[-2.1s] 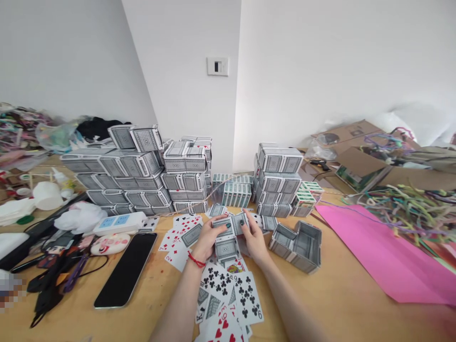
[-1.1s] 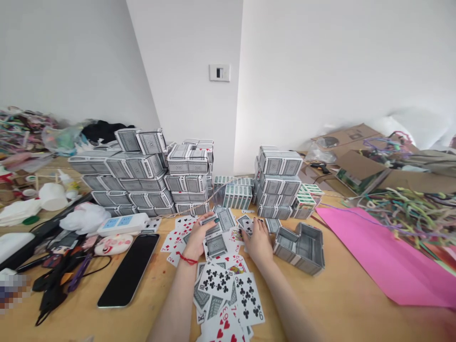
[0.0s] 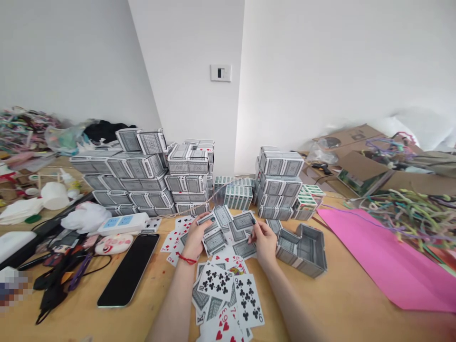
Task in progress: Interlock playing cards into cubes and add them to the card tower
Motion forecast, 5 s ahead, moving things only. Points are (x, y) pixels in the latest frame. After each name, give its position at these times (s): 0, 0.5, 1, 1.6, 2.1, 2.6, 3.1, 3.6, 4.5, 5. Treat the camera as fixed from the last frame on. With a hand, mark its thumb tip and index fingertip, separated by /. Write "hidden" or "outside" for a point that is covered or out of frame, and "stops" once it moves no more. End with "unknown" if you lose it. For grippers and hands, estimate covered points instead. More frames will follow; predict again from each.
partly built playing card cube: (214, 231) (216, 232) (215, 232) (214, 236) (214, 237) (213, 239) (213, 238) (215, 239) stops
black-suited playing card: (244, 221) (246, 219) (246, 221) (244, 227) (244, 229) stops
left hand: (213, 222)/(209, 212) (215, 223)/(211, 214) (215, 224)/(211, 215) (215, 227)/(213, 218) (215, 230)/(215, 219) (214, 232)/(215, 221) (214, 232)/(214, 220) (216, 234)/(216, 222) stops
right hand: (255, 222)/(252, 225) (252, 225)/(255, 221) (254, 223)/(256, 221) (253, 225)/(253, 223) (254, 226)/(250, 223) (254, 229)/(247, 227) (247, 226)/(247, 230) (249, 226)/(248, 232) (245, 228)/(247, 238) (241, 230)/(242, 238)

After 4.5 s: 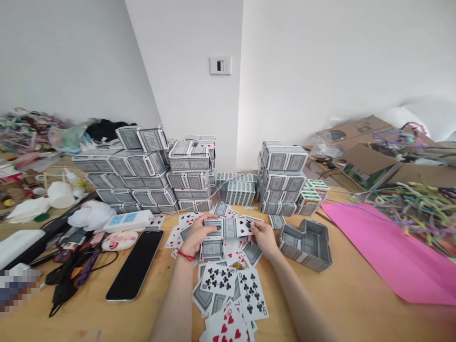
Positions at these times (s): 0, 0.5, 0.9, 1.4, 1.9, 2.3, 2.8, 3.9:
left hand: (218, 230)/(218, 219) (220, 231)/(221, 219) (221, 230)/(221, 219) (223, 231)/(223, 219) (225, 231)/(223, 220) stops
right hand: (248, 224)/(250, 233) (244, 226)/(245, 234) (243, 226)/(244, 233) (243, 225)/(247, 235) (240, 228)/(246, 230) stops

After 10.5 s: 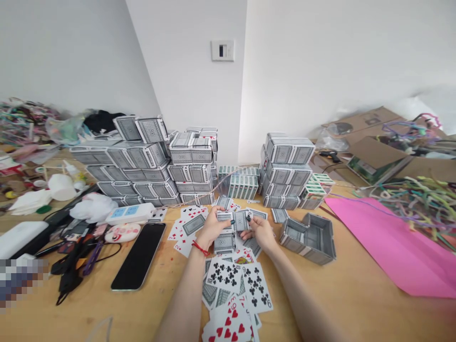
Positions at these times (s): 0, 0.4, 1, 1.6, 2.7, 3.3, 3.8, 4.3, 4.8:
right hand: (245, 218)/(246, 223) (245, 220)/(246, 224) (247, 221)/(248, 226) (247, 221)/(248, 224) (251, 216)/(247, 220) (250, 218)/(247, 223) (250, 218)/(247, 221) (255, 212)/(248, 213) (250, 215)/(241, 210)

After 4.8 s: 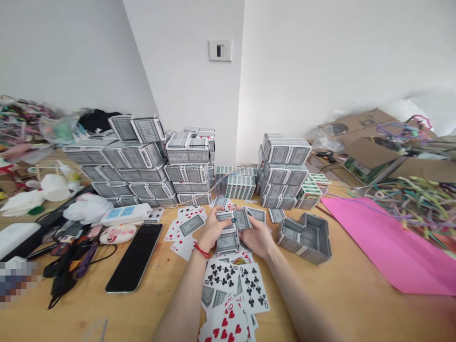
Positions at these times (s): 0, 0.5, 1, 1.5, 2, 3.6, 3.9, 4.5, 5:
partly built playing card cube: (231, 230) (231, 231) (232, 232) (230, 229) (229, 229) (234, 232) (234, 227) (231, 206) (220, 204)
left hand: (233, 221)/(225, 211) (234, 222)/(226, 212) (237, 224)/(229, 212) (232, 220)/(224, 210) (231, 219)/(222, 210) (238, 223)/(230, 212) (230, 212)/(227, 209) (233, 216)/(235, 210) (219, 211)/(219, 205)
right hand: (247, 216)/(238, 211) (247, 215)/(239, 211) (250, 214)/(241, 210) (249, 213)/(240, 212) (248, 216)/(238, 218) (251, 214)/(249, 226) (247, 214)/(246, 213) (245, 218)/(247, 211) (247, 218)/(247, 216)

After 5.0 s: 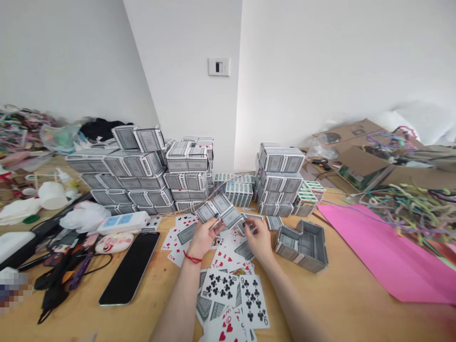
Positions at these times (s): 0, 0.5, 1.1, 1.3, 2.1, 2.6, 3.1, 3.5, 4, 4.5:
ten of clubs playing card: (245, 226) (243, 225) (249, 218) (247, 221) (248, 222) (244, 223) (242, 225) (238, 231) stops
left hand: (217, 219)/(217, 212) (215, 219)/(213, 216) (215, 220)/(213, 211) (216, 220)/(213, 211) (205, 220)/(202, 210) (207, 221)/(204, 211) (208, 219)/(203, 208) (207, 215)/(199, 206) (212, 215)/(214, 210) (220, 219)/(220, 216)
right hand: (245, 226)/(245, 223) (243, 231)/(247, 218) (253, 221)/(256, 220) (252, 222)/(253, 222) (249, 224)/(252, 221) (247, 226)/(247, 226) (245, 226)/(244, 226) (238, 231)/(240, 235) (236, 233)/(236, 233) (238, 232)/(240, 231)

